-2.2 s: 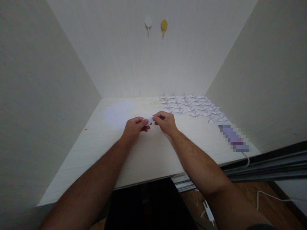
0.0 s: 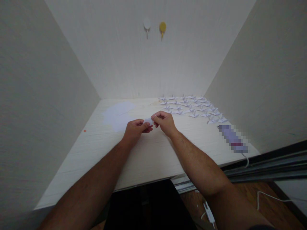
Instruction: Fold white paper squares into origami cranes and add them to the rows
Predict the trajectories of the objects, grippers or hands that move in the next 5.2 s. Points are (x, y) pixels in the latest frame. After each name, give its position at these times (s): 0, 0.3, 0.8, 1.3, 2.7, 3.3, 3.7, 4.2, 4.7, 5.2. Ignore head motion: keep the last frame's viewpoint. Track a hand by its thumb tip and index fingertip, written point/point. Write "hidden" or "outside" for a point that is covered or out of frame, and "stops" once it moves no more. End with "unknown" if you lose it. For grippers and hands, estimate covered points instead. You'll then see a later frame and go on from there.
right hand: (152, 117)/(153, 119) (153, 117)/(154, 119) (152, 118)/(154, 121) (149, 119)/(151, 121) (148, 124)/(150, 126) (148, 125)/(150, 127) (148, 125)/(151, 127) (148, 122)/(150, 119) stops

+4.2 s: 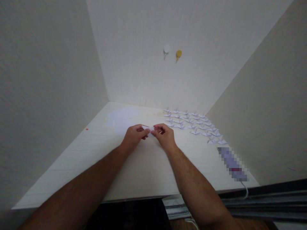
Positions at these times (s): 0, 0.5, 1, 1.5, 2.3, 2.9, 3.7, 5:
partly folded white paper: (149, 130) (149, 131) (148, 130) (150, 133) (151, 136) (151, 136) (150, 133) (148, 136)
right hand: (152, 131)/(153, 128) (153, 131)/(152, 129) (153, 131)/(152, 130) (152, 133)/(153, 134) (154, 135)/(152, 134) (155, 136)/(152, 134) (152, 133)/(154, 134) (151, 136)/(152, 139)

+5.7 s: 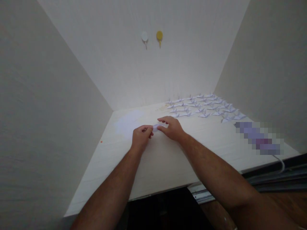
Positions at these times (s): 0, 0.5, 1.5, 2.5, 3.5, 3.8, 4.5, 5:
left hand: (153, 128)/(153, 128) (159, 130)/(158, 127) (157, 131)/(154, 129) stops
right hand: (159, 127)/(159, 124) (158, 124)/(158, 124) (158, 130)/(158, 130) (159, 130)/(156, 132) (158, 128)/(158, 128) (158, 128)/(158, 127) (158, 130)/(158, 129) (158, 130)/(158, 130)

